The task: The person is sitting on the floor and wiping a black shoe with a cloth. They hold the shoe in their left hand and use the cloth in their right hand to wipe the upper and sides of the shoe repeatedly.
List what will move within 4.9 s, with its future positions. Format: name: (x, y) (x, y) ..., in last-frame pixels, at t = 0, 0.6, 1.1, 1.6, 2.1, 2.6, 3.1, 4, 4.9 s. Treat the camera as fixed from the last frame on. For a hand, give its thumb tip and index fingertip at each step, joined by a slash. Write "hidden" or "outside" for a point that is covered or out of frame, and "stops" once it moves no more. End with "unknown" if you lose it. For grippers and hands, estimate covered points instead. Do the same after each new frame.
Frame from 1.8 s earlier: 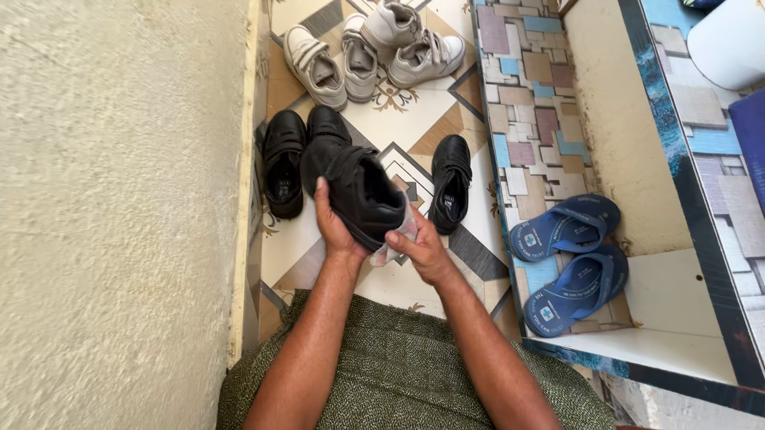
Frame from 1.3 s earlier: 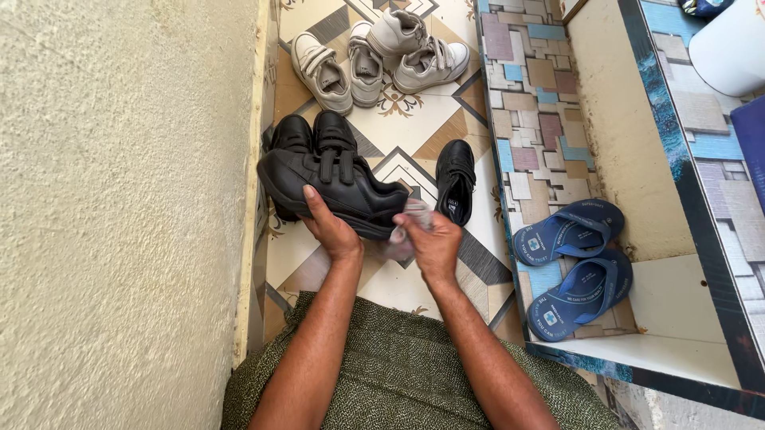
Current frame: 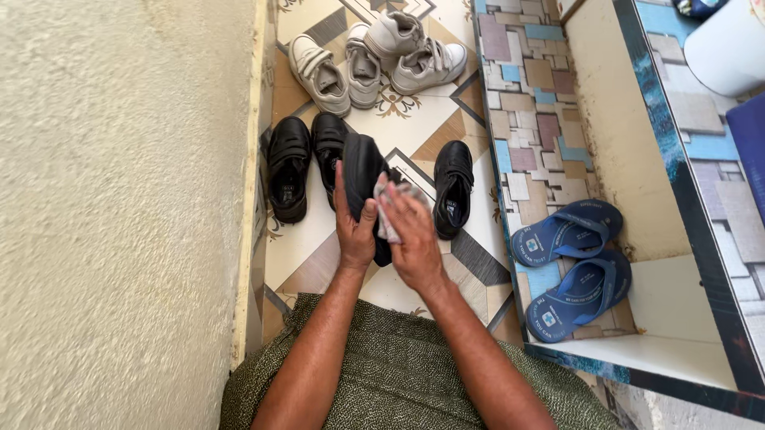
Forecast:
black velcro shoe: (365, 185) (385, 199) (363, 193) (381, 204) (372, 198) (380, 219) (372, 199) (356, 212) (355, 218)
grey and pink cloth: (396, 205) (420, 203) (375, 213) (433, 155) (393, 230) (373, 149) (424, 151) (419, 176) (376, 162)
left hand: (371, 200)/(340, 164) (372, 204)/(378, 177) (348, 192)/(363, 176) (350, 194)/(360, 168) (351, 189)/(342, 166) (345, 189)/(363, 162) (324, 183)/(357, 167) (326, 182)/(364, 175) (334, 184)/(371, 180)
right hand: (393, 224)/(381, 194) (444, 191)/(456, 148) (383, 236)/(369, 207) (428, 167)/(443, 126) (389, 261)/(380, 235) (385, 159)/(384, 129) (427, 172)/(431, 147) (430, 180)/(428, 158) (386, 169)/(371, 146)

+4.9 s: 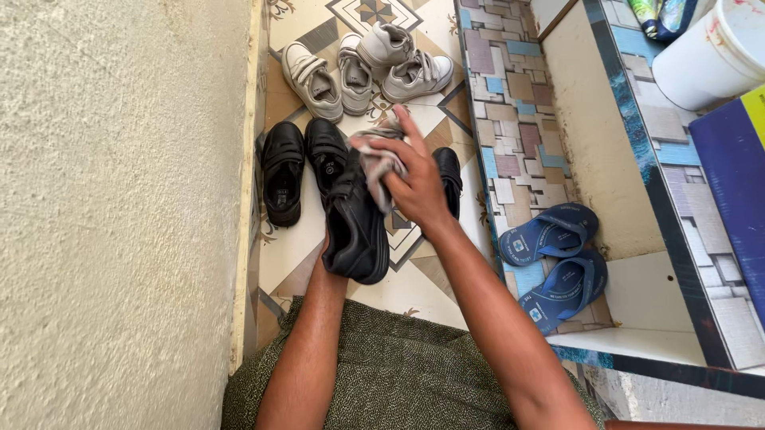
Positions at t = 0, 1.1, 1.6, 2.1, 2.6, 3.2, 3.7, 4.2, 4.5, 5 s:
black velcro shoe: (355, 217) (378, 245) (357, 217) (342, 197) (391, 184) (378, 180) (377, 183) (395, 189) (401, 193) (401, 227)
grey and pink cloth: (380, 161) (431, 207) (393, 219) (402, 234) (464, 207) (410, 202) (430, 198) (452, 212) (454, 224) (437, 240)
left hand: (335, 184)/(370, 180) (362, 213)/(394, 215) (345, 196)/(373, 191) (297, 199)/(322, 179) (368, 200)/(367, 176) (375, 208)/(363, 189) (341, 198)/(345, 179) (347, 197)/(364, 182) (343, 193)/(380, 181) (378, 193)/(402, 192)
right hand: (390, 169)/(376, 146) (434, 203)/(429, 177) (394, 234)/(381, 207) (406, 276)/(397, 195) (451, 208)/(452, 184) (392, 229)/(394, 194) (442, 198)/(451, 173) (434, 206)/(459, 176) (475, 193)/(464, 199) (457, 200)/(445, 195)

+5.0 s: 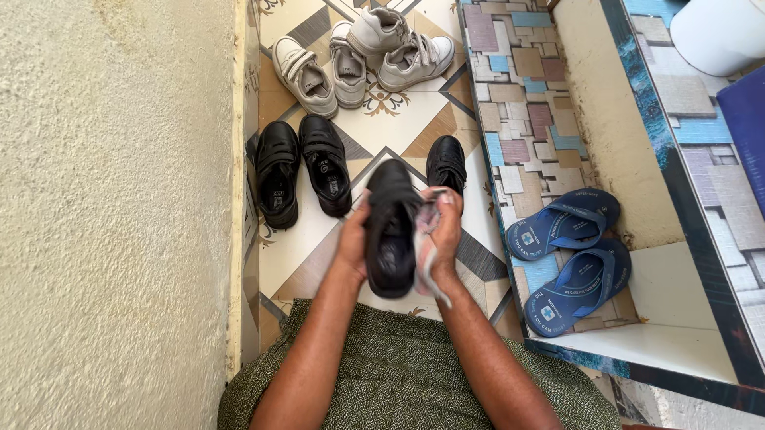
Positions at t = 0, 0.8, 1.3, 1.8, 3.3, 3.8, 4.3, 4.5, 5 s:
black velcro shoe: (391, 227) (345, 213) (348, 186) (381, 179) (384, 199) (346, 168) (358, 175) (360, 168) (366, 185)
grey and pink cloth: (429, 239) (363, 213) (418, 217) (449, 196) (404, 195) (402, 217) (393, 194) (357, 209) (427, 178)
left hand: (363, 192)/(391, 189) (328, 191)/(355, 184) (306, 189)/(324, 171) (389, 217)/(372, 184) (410, 228)/(371, 178) (350, 207)/(331, 173) (364, 218)/(360, 186) (330, 207)/(350, 191) (362, 223)/(360, 188)
right hand: (449, 195)/(436, 190) (368, 226)/(360, 196) (387, 232)/(395, 190) (439, 186)/(446, 174) (393, 207)/(408, 164) (400, 213)/(400, 193) (367, 223)/(380, 185) (344, 248)/(338, 214) (420, 199)/(430, 161)

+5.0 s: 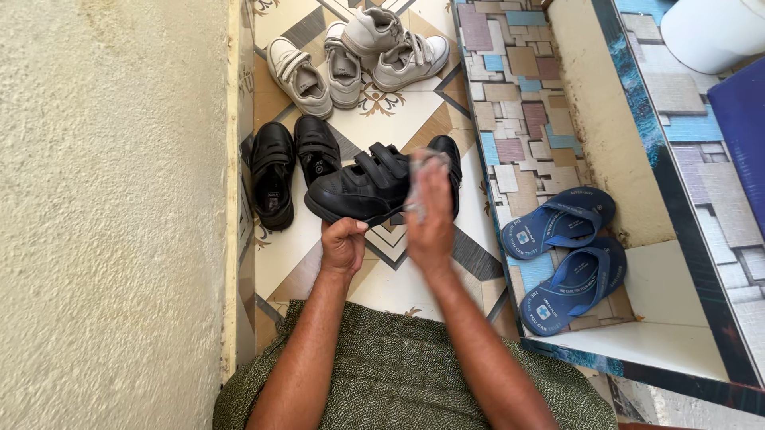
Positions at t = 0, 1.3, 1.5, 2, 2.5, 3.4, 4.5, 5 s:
black velcro shoe: (362, 188) (349, 186) (352, 186) (345, 190) (358, 194) (361, 182) (332, 179) (358, 200)
grey and pink cloth: (423, 179) (405, 203) (442, 196) (380, 212) (383, 193) (360, 237) (351, 225) (372, 142)
left hand: (359, 225)/(356, 190) (293, 202)/(329, 179) (275, 201)/(320, 175) (325, 190)/(348, 183) (342, 196)/(359, 192) (366, 204)/(377, 197) (326, 195)/(346, 183) (350, 190)/(372, 185)
right hand: (417, 200)/(426, 163) (412, 210)/(414, 195) (466, 188)/(460, 182) (358, 255)/(372, 196) (371, 233)/(376, 181) (370, 245)/(360, 215) (351, 257)/(359, 224) (371, 107)/(366, 97)

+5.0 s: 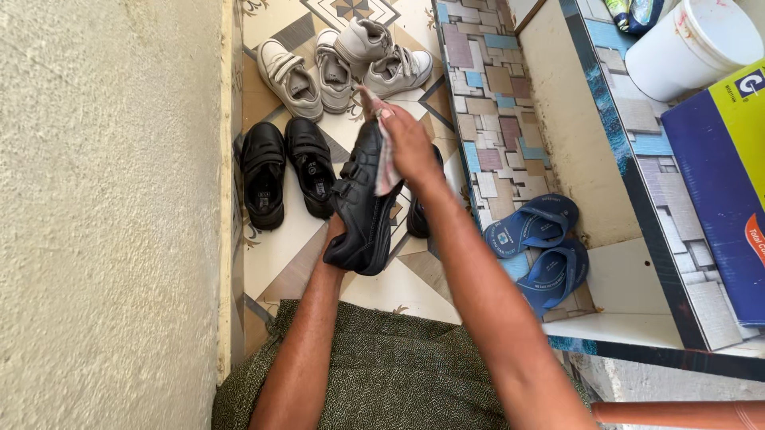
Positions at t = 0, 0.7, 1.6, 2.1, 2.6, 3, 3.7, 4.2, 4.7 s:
black velcro shoe: (362, 201) (346, 184) (351, 199) (341, 219) (341, 193) (343, 212) (356, 226) (340, 209) (334, 209)
grey and pink cloth: (382, 146) (381, 222) (431, 183) (333, 179) (417, 207) (340, 167) (360, 152) (387, 228) (353, 194)
left hand: (355, 190)/(375, 187) (327, 191)/(353, 188) (325, 187)/(311, 158) (306, 187)/(312, 166) (289, 187)/(322, 172) (311, 192)/(329, 174) (333, 196)/(352, 188) (326, 191)/(343, 183) (314, 195)/(329, 184)
right hand: (385, 113)/(378, 104) (372, 244)/(380, 211) (462, 185)/(452, 152) (339, 208)/(330, 184) (424, 220)/(420, 197) (343, 186)/(340, 157) (370, 167)/(352, 139) (402, 235)/(387, 219) (373, 215)/(362, 190)

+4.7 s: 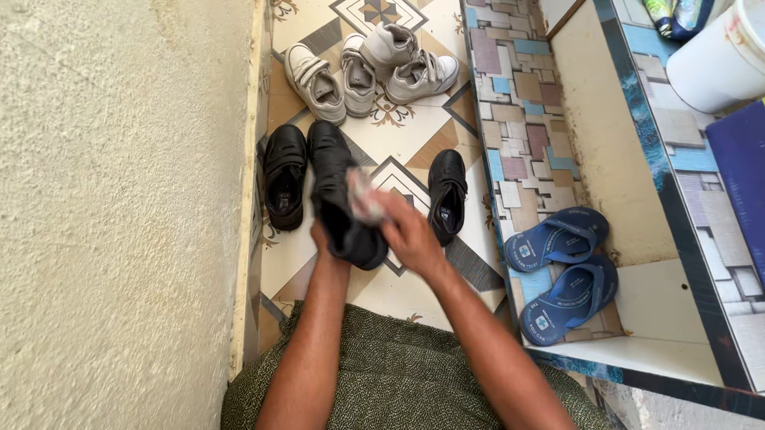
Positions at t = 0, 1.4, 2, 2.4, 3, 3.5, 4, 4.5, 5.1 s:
black velcro shoe: (347, 211) (401, 196) (389, 163) stops
black velcro shoe: (446, 195) (446, 195) (457, 177) (376, 169) (397, 174) (418, 126) (447, 161) (374, 188) (354, 182)
grey and pink cloth: (365, 197) (423, 227) (443, 205) (418, 231) (430, 203) (433, 173) (472, 219) (432, 228) (374, 204)
left hand: (327, 197)/(343, 186) (402, 247)/(364, 201) (386, 202)/(372, 209) (356, 186)/(383, 172) (383, 195)/(348, 191) (426, 246)/(411, 244) (385, 245)/(389, 257) (338, 170)/(367, 153) (318, 176)/(353, 170)
right hand: (385, 219)/(374, 193) (420, 233)/(429, 219) (450, 216)/(455, 198) (434, 235)/(426, 199) (411, 216)/(436, 160) (408, 200)/(451, 143) (440, 220)/(503, 179) (449, 216)/(448, 195) (372, 231)/(352, 212)

